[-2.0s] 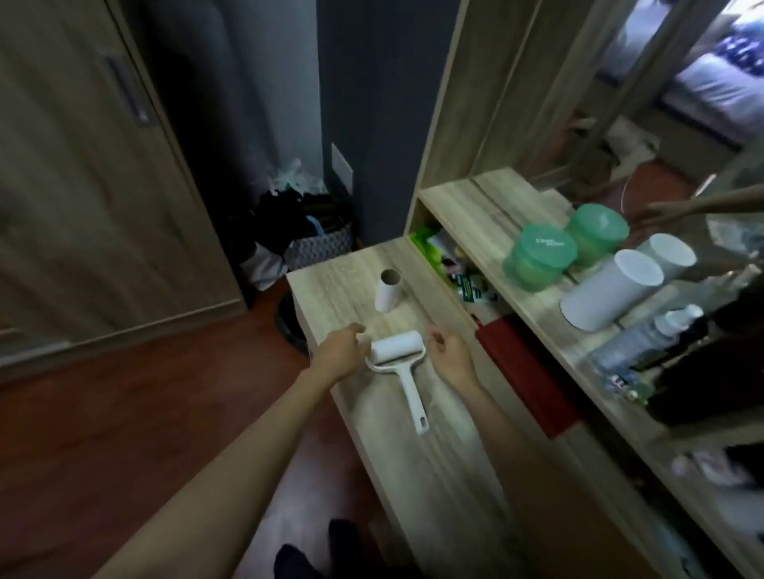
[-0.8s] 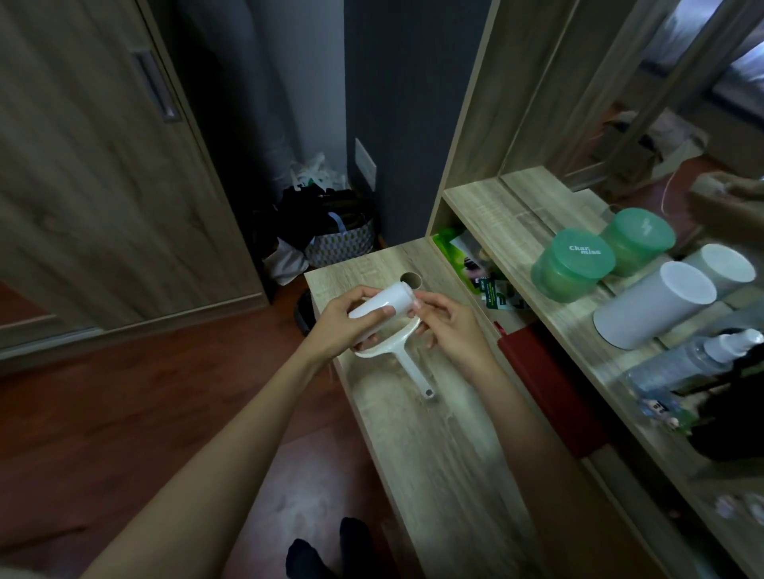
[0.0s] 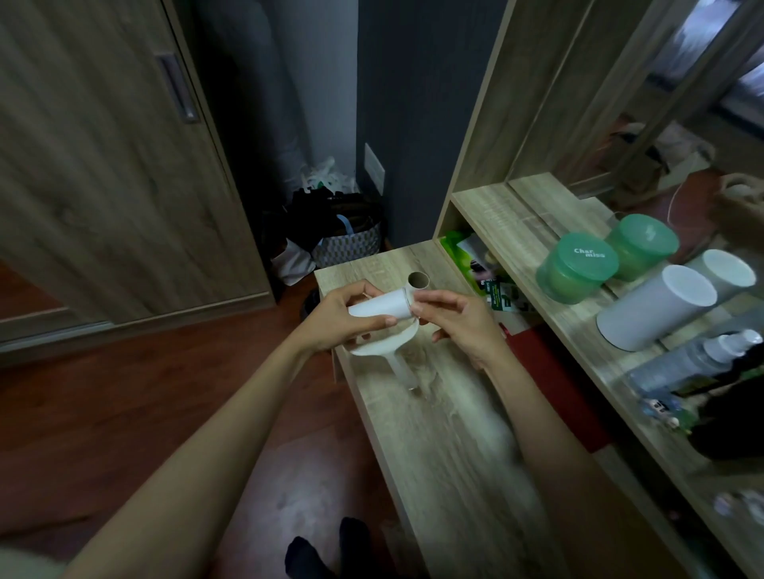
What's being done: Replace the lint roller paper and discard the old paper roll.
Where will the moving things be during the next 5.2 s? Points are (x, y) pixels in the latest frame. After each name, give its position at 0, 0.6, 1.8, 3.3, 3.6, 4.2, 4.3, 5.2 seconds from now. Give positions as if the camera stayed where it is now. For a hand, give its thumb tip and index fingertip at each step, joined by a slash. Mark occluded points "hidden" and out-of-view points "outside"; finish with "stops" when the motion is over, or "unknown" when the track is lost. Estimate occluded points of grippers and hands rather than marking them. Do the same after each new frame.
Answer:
white lint roller handle: (393, 357) (395, 348) (396, 379) (412, 384) (423, 382) (445, 383) (452, 377) (425, 369)
white lint paper roll: (381, 307) (390, 311) (389, 316) (391, 330) (393, 330) (389, 343) (383, 341) (380, 312)
left hand: (394, 321)/(384, 306) (406, 324)/(396, 307) (405, 327)/(396, 314) (401, 323)/(399, 329) (404, 318)/(401, 327) (391, 330)/(396, 340) (380, 337)/(386, 345) (379, 317)/(371, 313)
right hand: (415, 308)/(413, 294) (423, 316)/(422, 305) (420, 331)/(424, 310) (419, 323)/(419, 317) (419, 318)/(422, 312) (431, 340)/(431, 335) (441, 339)/(440, 334) (441, 308)/(439, 304)

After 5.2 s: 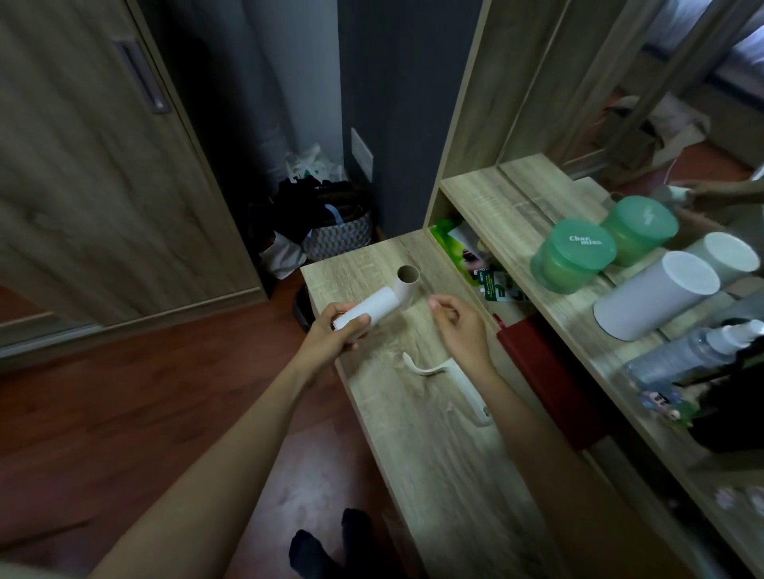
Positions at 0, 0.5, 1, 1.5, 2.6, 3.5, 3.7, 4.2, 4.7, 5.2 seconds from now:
white lint paper roll: (368, 310) (361, 313) (362, 316) (335, 321) (368, 315) (389, 315) (390, 314) (395, 313) (404, 317) (404, 315)
round white end cap: hidden (390, 315) (389, 323) (393, 323) (386, 338) stops
left hand: (367, 317)/(359, 311) (348, 289)/(351, 300) (350, 293)/(354, 300) (313, 308)/(318, 313) (350, 313)/(356, 302) (367, 317)/(371, 301) (368, 316)/(372, 302) (375, 314)/(374, 299) (380, 320)/(373, 311) (389, 316)/(373, 308)
right hand: (432, 304)/(430, 300) (377, 329)/(396, 310) (374, 338)/(401, 320) (399, 326)/(404, 317) (393, 304)/(390, 300) (414, 306)/(408, 301) (415, 306)/(409, 301) (421, 304)/(416, 299) (428, 309)/(422, 304) (429, 308)/(424, 303)

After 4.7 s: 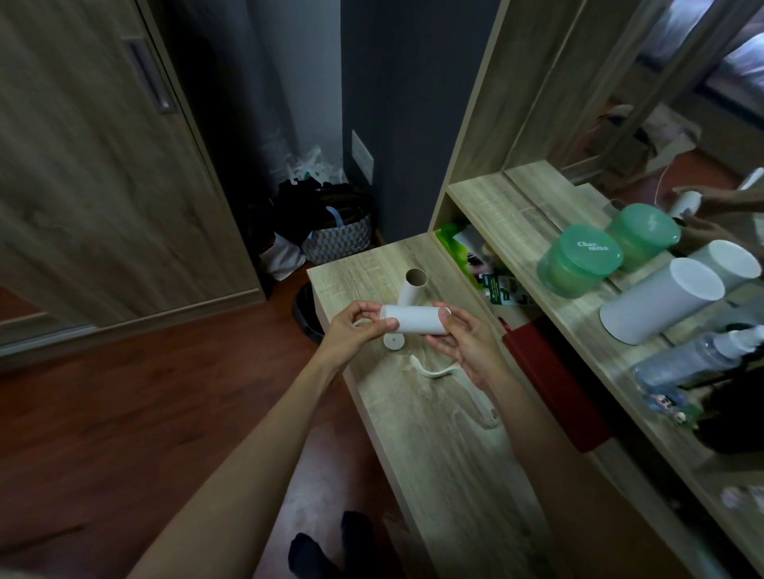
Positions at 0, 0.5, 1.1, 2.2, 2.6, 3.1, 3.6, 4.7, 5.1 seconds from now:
white lint paper roll: (414, 320) (415, 318) (412, 321) (418, 307) (332, 271) (278, 250) (305, 277) (294, 260) hidden
round white end cap: (381, 316) (381, 313) (376, 339) (375, 322) stops
left hand: (392, 323)/(384, 314) (401, 319)/(385, 311) (376, 341)/(382, 327) (370, 299)/(374, 285) (311, 274)/(312, 260) (267, 254)/(264, 249) (297, 282)/(295, 274) (269, 250)/(276, 239) (308, 258)/(314, 244)
right hand: (439, 312)/(432, 307) (440, 312)/(433, 307) (428, 312)/(429, 290) (441, 304)/(442, 291) (360, 264)/(358, 255) (338, 240)/(354, 238) (344, 245)/(355, 244) (344, 242)/(351, 248) (377, 235)/(375, 222)

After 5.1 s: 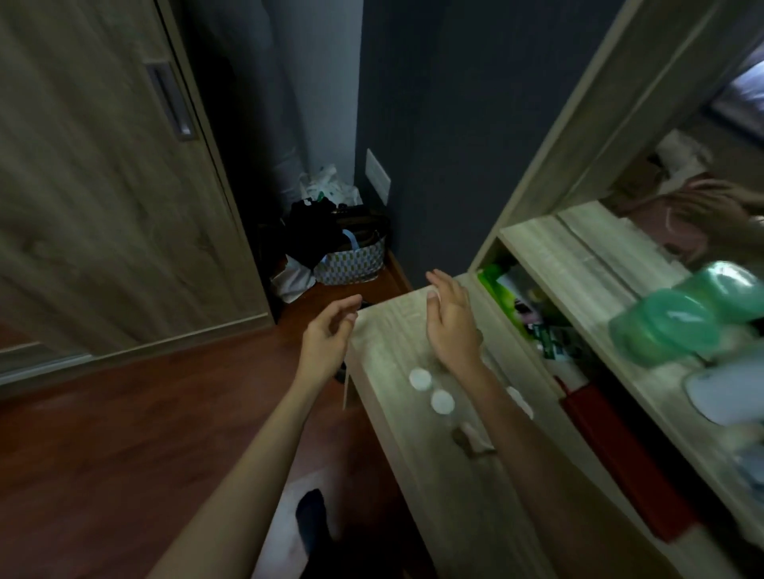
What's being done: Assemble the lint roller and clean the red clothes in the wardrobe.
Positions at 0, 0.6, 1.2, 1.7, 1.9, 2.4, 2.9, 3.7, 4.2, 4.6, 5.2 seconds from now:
white lint paper roll: (461, 346) (457, 354) (470, 365) (452, 364) (449, 364) (443, 357) (447, 359) (396, 365) (408, 368) stops
round white end cap: (443, 402) (443, 402) (443, 402) (443, 402) (443, 402) (443, 402) (443, 402) (441, 397) (454, 363) (458, 359) (451, 365)
round white end cap: (420, 380) (420, 380) (421, 375) (416, 364) (412, 360) (414, 354) (419, 358) hidden hidden hidden hidden
left hand: (352, 314)/(360, 298) (410, 377)/(407, 357) (422, 387)/(415, 368) (418, 368)/(415, 366) (413, 358)/(415, 361) (411, 356)/(413, 348) (421, 356)/(425, 342) (381, 363)/(385, 360) (394, 366)/(397, 359) (398, 363)/(402, 354) (397, 361)/(404, 354)
right hand: (434, 293)/(428, 274) (465, 354)/(456, 334) (489, 368)/(490, 347) (473, 368)/(480, 347) (472, 368)/(480, 350) (466, 369)/(475, 351) (475, 371)/(481, 355) (434, 408)/(444, 385) (457, 370)/(457, 356) (465, 360)/(457, 349) (451, 368)/(445, 350)

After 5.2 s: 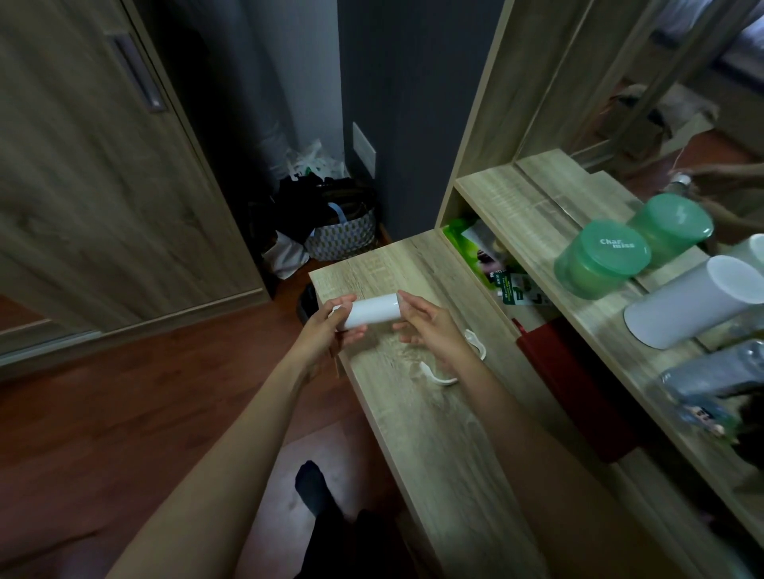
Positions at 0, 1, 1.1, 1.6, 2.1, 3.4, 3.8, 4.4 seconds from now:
white lint roller handle: (444, 381) (444, 381) (444, 381) (444, 381) (444, 381) (423, 347) (418, 342) (415, 348)
white lint paper roll: (370, 310) (361, 317) (364, 315) (367, 319) (392, 324) (373, 317) (377, 319) (381, 327)
left hand: (351, 304)/(359, 299) (343, 309)/(353, 304) (344, 308)/(354, 303) (350, 309)/(359, 305) (392, 345)/(385, 300) (382, 327)/(362, 292) (386, 333)/(368, 293) (388, 340)/(372, 298)
right hand: (399, 307)/(397, 293) (400, 324)/(404, 306) (401, 320)/(403, 307) (396, 325)/(395, 312) (415, 307)/(409, 294) (428, 302)/(421, 297) (419, 296)/(415, 297) (418, 300)/(414, 309)

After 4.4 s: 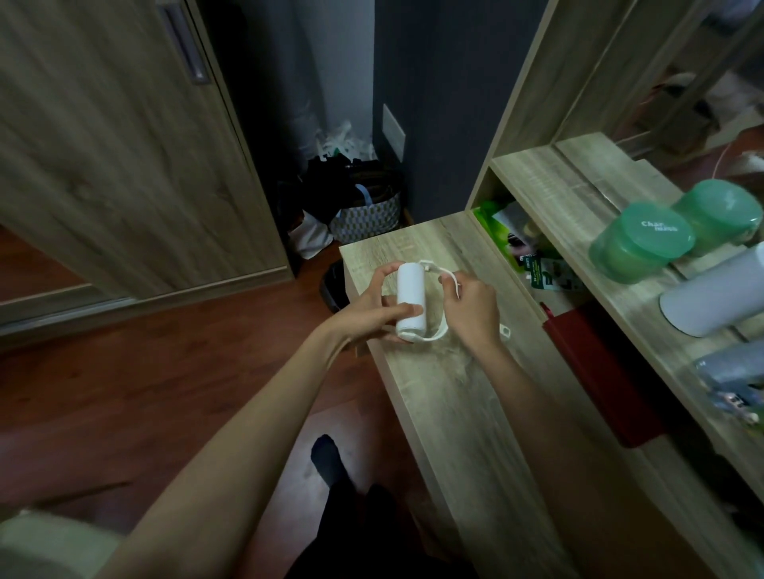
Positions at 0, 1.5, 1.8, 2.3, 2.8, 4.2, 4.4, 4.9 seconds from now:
white lint roller handle: (445, 320) (431, 298) (419, 296) (374, 275) (252, 145) outside outside outside
white lint paper roll: (412, 298) (405, 278) (405, 256) (361, 230) (257, 113) outside outside outside
wooden sliding wardrobe door: (122, 149) (122, 149) (122, 149) (122, 149) (122, 149) outside outside outside
left hand: (419, 311)/(404, 270) (401, 293)/(401, 264) (385, 253)/(390, 246) (316, 220)/(315, 218) (187, 115)/(176, 93) (178, 43)/outside (153, 45)/outside (51, 45)/outside
right hand: (450, 275)/(445, 285) (442, 272)/(431, 302) (426, 276)/(400, 315) (388, 258)/(370, 303) (282, 143)/(266, 186) outside/(191, 27) outside/(173, 33) outside/(84, 36)

